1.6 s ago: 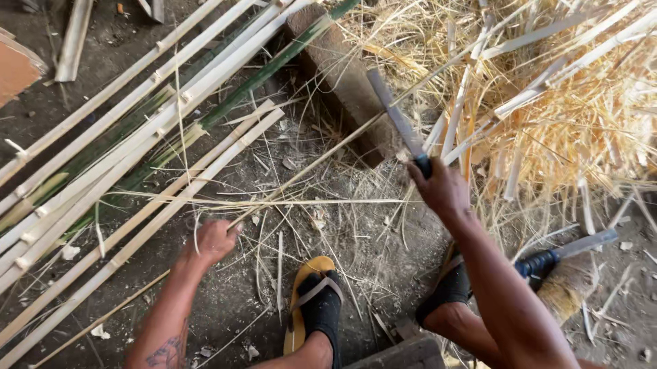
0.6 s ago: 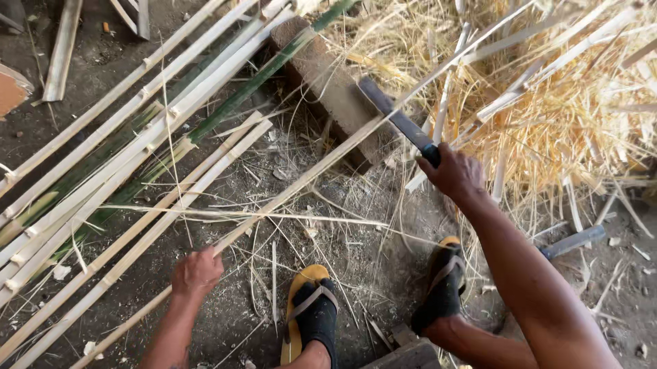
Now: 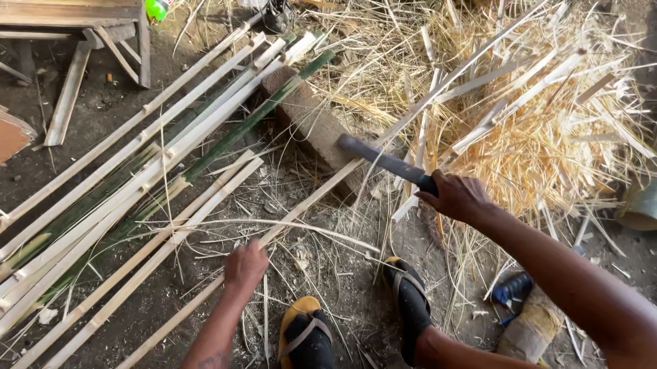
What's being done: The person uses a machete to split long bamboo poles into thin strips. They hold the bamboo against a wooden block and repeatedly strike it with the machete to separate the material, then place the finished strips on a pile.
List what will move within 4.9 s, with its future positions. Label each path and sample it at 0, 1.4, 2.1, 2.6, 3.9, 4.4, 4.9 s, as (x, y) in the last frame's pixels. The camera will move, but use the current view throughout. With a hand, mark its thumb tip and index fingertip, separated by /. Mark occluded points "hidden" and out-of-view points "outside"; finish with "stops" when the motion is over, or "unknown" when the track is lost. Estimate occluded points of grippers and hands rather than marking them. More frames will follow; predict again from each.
machete with dark handle: (395, 167) (340, 158) (310, 217) (371, 144) (365, 144) (386, 128) (351, 162)
long thin bamboo strip: (287, 219) (278, 216) (300, 207) (279, 215) (278, 208) (292, 196) (303, 193)
left hand: (261, 247)/(255, 247) (264, 240)/(259, 250) (272, 231)/(270, 245) (250, 244)/(248, 257) (248, 237)/(241, 255) (319, 179)/(321, 188) (310, 197)/(307, 207)
right hand: (419, 192)/(437, 182) (370, 193)/(383, 193) (352, 227)/(367, 218) (395, 182)/(408, 183) (389, 177)/(401, 175) (394, 164)/(408, 169) (369, 193)/(383, 190)

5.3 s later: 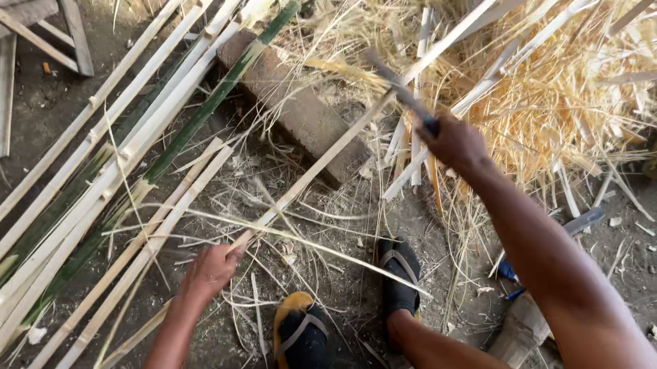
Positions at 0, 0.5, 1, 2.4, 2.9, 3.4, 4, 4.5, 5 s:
machete with dark handle: (404, 95) (455, 67) (371, 134) (336, 157) (350, 147) (408, 117) (309, 209) (303, 219) (395, 112)
long thin bamboo strip: (269, 215) (255, 223) (273, 209) (278, 201) (268, 211) (273, 214) (293, 192) (277, 199) (281, 182)
left hand: (242, 245)/(231, 265) (222, 259)/(215, 275) (255, 228)/(249, 238) (268, 220)/(264, 230) (244, 239)/(240, 246) (247, 247)/(243, 257) (270, 219)/(267, 232) (246, 246)/(236, 261) (273, 210)/(266, 212)
right hand: (413, 140)/(428, 143) (453, 116)/(475, 125) (381, 179)/(397, 176) (350, 215)/(369, 209) (372, 192)/(388, 191) (420, 153)/(432, 159) (358, 227)/(374, 217) (355, 230)/(371, 220) (408, 160)/(424, 162)

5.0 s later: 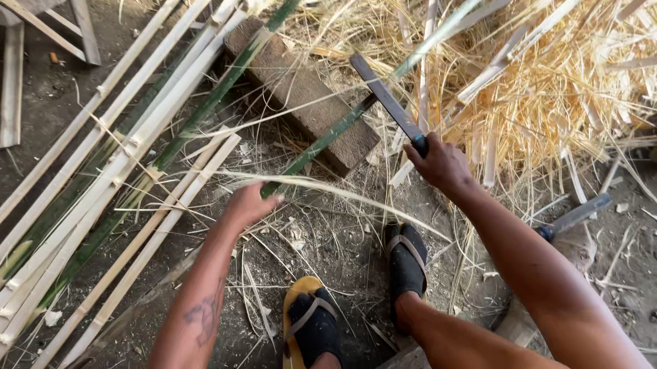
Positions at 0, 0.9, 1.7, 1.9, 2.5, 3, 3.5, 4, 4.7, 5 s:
machete with dark handle: (392, 107) (391, 111) (383, 118) (337, 178) (442, 91) (334, 165) (379, 116) (437, 81) (319, 179) (323, 166)
long thin bamboo strip: (282, 178) (292, 180) (283, 192) (282, 199) (260, 210) (293, 190) (271, 204) (254, 216) (287, 190) (288, 188)
left hand: (274, 205)/(268, 208) (285, 189)/(283, 185) (267, 215)/(260, 215) (263, 224)/(254, 230) (237, 237)/(228, 243) (290, 201)/(284, 210) (258, 222)/(250, 236) (240, 233)/(230, 236) (286, 198)/(286, 207) (289, 204)/(283, 211)
right hand: (406, 153)/(422, 156) (402, 165)/(419, 162) (392, 176)/(410, 169) (393, 194)/(405, 186) (453, 135)/(472, 139) (365, 213)/(383, 204) (393, 167)/(412, 167) (450, 125)/(471, 127) (353, 222)/(373, 209) (355, 218)/(373, 207)

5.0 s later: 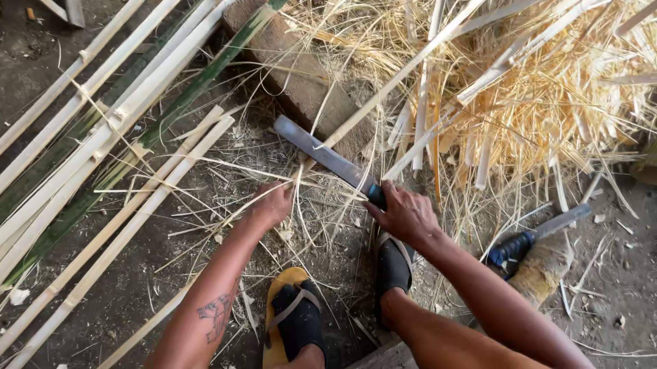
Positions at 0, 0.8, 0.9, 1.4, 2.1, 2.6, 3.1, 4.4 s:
machete with dark handle: (334, 162) (366, 147) (339, 183) (358, 164) (384, 144) (418, 107) (364, 164) (358, 153)
long thin bamboo strip: (293, 180) (267, 202) (270, 203) (290, 195) (278, 206) (250, 212) (280, 192) (283, 190)
left hand: (293, 196)/(286, 203) (253, 219)/(239, 238) (248, 222)/(231, 242) (285, 200)/(277, 212) (278, 214)/(262, 231) (244, 228)/(239, 230) (280, 191)/(282, 194) (288, 187)/(293, 183)
right hand: (361, 218)/(380, 208) (398, 189)/(410, 188) (393, 201)/(405, 193) (392, 204)/(403, 200) (400, 195)/(413, 201) (430, 153)/(447, 154) (404, 196)/(421, 186) (379, 203)/(397, 196)

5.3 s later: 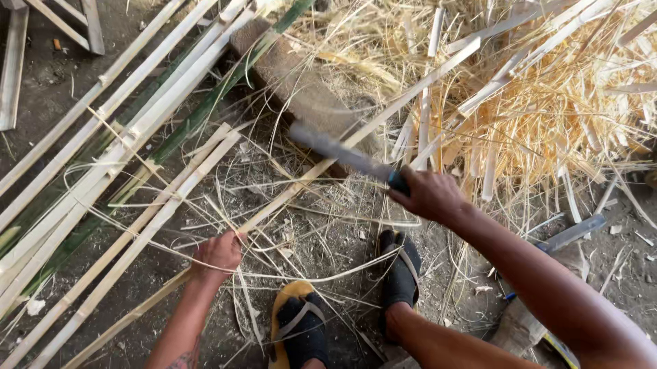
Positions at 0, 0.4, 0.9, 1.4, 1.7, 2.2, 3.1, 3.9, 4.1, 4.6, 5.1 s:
machete with dark handle: (354, 160) (468, 77) (333, 166) (350, 161) (510, 72) (325, 193) (325, 165) (425, 90) (329, 169) (355, 131) (435, 85)
long thin bamboo strip: (236, 236) (227, 237) (258, 207) (230, 230) (220, 235) (257, 216) (254, 213) (224, 232) (251, 218) (237, 212) (210, 235)
left hand: (232, 240)/(236, 239) (231, 233)/(230, 239) (271, 201)/(269, 197) (234, 227)/(234, 225) (217, 241)/(215, 235) (276, 197)/(273, 202) (275, 191)/(275, 201) (255, 222)/(244, 238) (286, 209)/(277, 197) (274, 210)/(268, 215) (244, 230)/(239, 231)
right hand: (401, 183)/(416, 174) (472, 123)/(494, 133) (358, 217)/(377, 206) (397, 188)/(413, 183) (494, 119)/(515, 132) (365, 218)/(383, 211) (352, 215)/(371, 210) (426, 144)/(445, 145) (365, 202)/(383, 195) (376, 185)/(398, 179) (426, 139)/(447, 146)

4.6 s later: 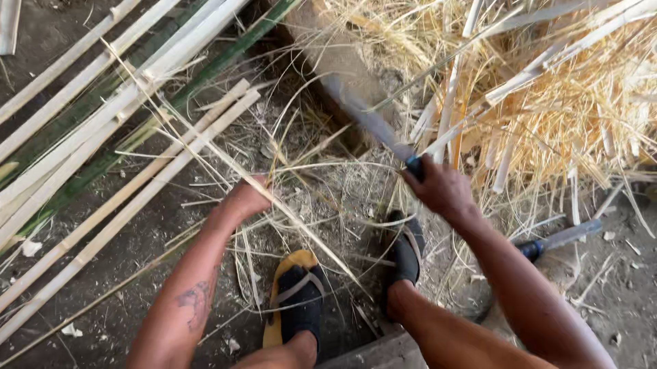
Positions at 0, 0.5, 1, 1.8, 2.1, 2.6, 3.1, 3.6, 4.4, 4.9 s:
machete with dark handle: (378, 128) (464, 92) (420, 110) (329, 181) (446, 95) (443, 104) (361, 155) (352, 183) (453, 111) (407, 157)
long thin bamboo strip: (244, 198) (214, 218) (231, 214) (247, 209) (222, 221) (213, 212) (273, 184) (235, 224) (202, 254) (164, 259)
left hand: (282, 200)/(275, 204) (249, 217)/(244, 218) (256, 202)/(253, 205) (263, 204)/(259, 211) (248, 216)/(246, 220) (256, 214)/(241, 213) (297, 179)/(295, 175) (251, 216)/(250, 214) (227, 237)/(221, 239) (240, 213)/(235, 211)
right hand: (394, 186)/(414, 182) (447, 144)/(466, 155) (429, 160)/(446, 164) (374, 212)/(390, 205) (442, 148)/(459, 153) (431, 155)/(449, 157) (390, 201)/(404, 192) (409, 201)/(421, 194) (454, 154)/(471, 162) (354, 120)/(364, 106)

